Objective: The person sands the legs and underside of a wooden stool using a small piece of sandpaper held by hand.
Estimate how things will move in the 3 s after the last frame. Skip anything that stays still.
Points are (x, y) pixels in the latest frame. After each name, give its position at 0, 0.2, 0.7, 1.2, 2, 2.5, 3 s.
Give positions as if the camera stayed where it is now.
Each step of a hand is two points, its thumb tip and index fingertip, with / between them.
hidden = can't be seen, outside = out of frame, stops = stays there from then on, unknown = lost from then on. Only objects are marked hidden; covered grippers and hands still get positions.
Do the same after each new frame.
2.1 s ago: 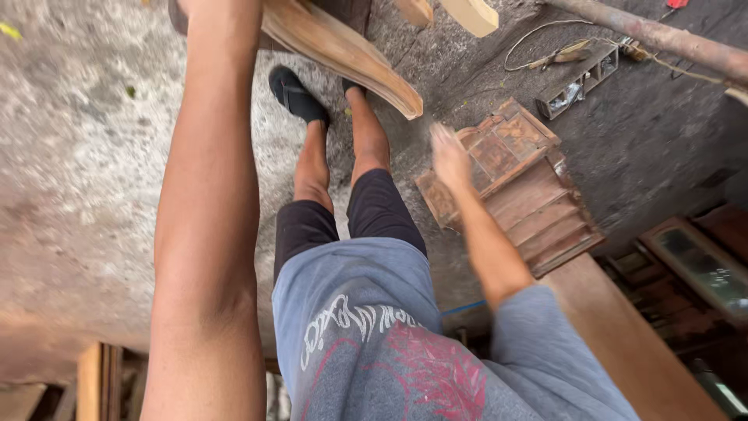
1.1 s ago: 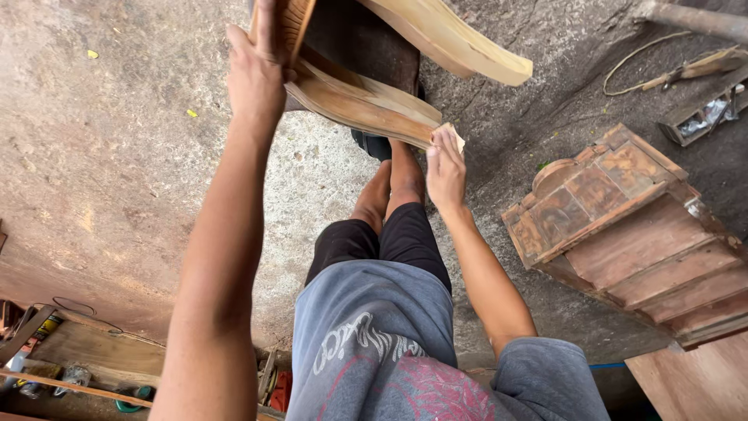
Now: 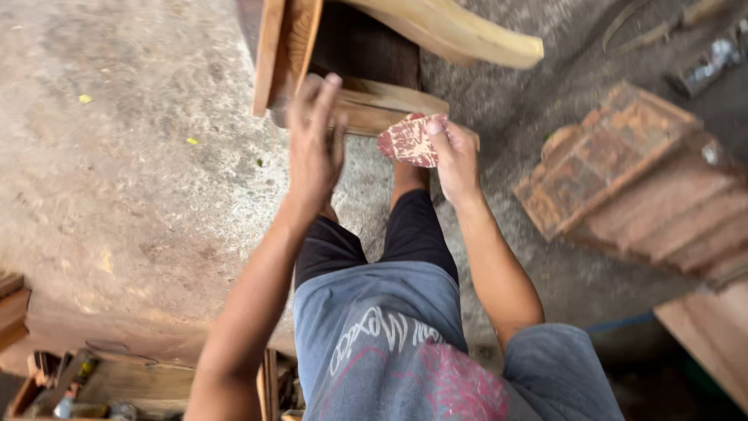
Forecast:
wooden stool with curved legs: (327, 53) (327, 53) (327, 53) (461, 21) (458, 27) (456, 6) (463, 0)
small reddish piece of sandpaper: (410, 139) (417, 165) (440, 163) (515, 85) (509, 25) outside hidden
left hand: (345, 121)/(335, 83) (405, 154)/(411, 134) (426, 162)/(426, 158) outside outside outside outside
right hand: (435, 124)/(419, 122) (433, 145)/(426, 131) (435, 169)/(432, 147) (529, 92)/(521, 63) unknown

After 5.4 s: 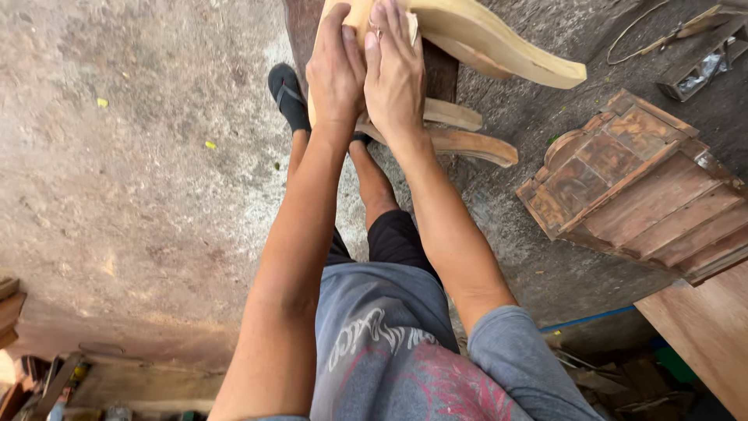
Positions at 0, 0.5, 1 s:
left hand: (347, 19)/outside (349, 33)/(345, 11) (345, 37)/(343, 15)

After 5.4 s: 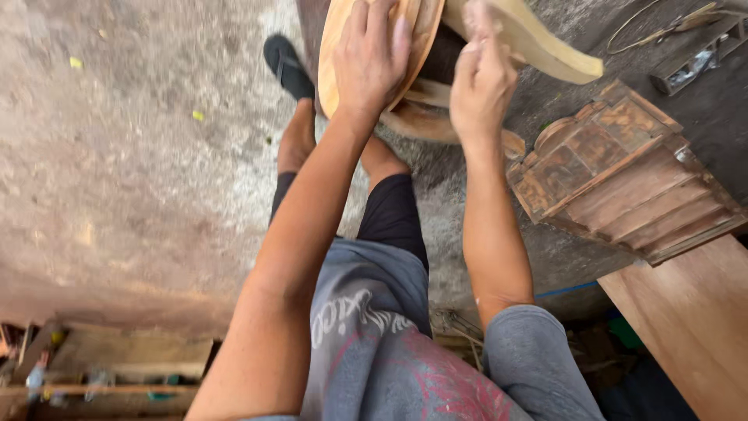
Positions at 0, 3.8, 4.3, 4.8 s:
wooden stool with curved legs: (421, 53) (366, 65) (372, 75) (396, 116)
small reddish piece of sandpaper: (472, 19) (375, 35) (388, 132) (466, 121)
left hand: (402, 25)/(390, 7) (343, 35)/(337, 24) (342, 28)/(332, 31) (382, 94)/(378, 89)
right hand: (477, 36)/outside (382, 45)/(380, 37) (398, 128)/(397, 125) (478, 121)/(474, 116)

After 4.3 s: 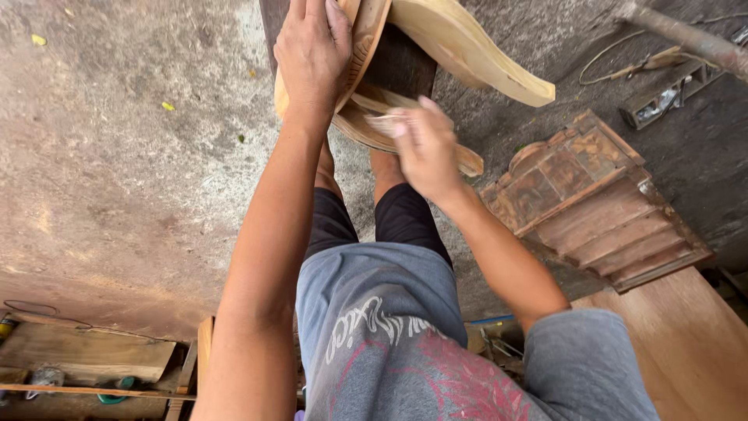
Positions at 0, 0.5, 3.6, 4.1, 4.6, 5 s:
wooden stool with curved legs: (374, 58) (402, 101) (396, 48) (400, 37) (413, 36) (424, 26)
small reddish piece of sandpaper: (388, 120) (473, 114) hidden hidden hidden (427, 72)
left hand: (346, 2)/(333, 6) (389, 75)/(386, 68) outside outside outside outside
right hand: (400, 116)/(399, 113) (486, 114)/(481, 109) unknown

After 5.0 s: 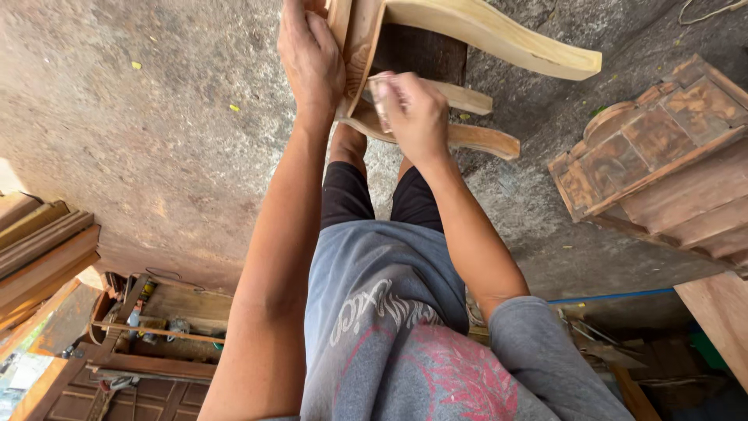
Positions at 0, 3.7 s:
right hand: (385, 76)/(391, 82) (410, 76)/(410, 89)

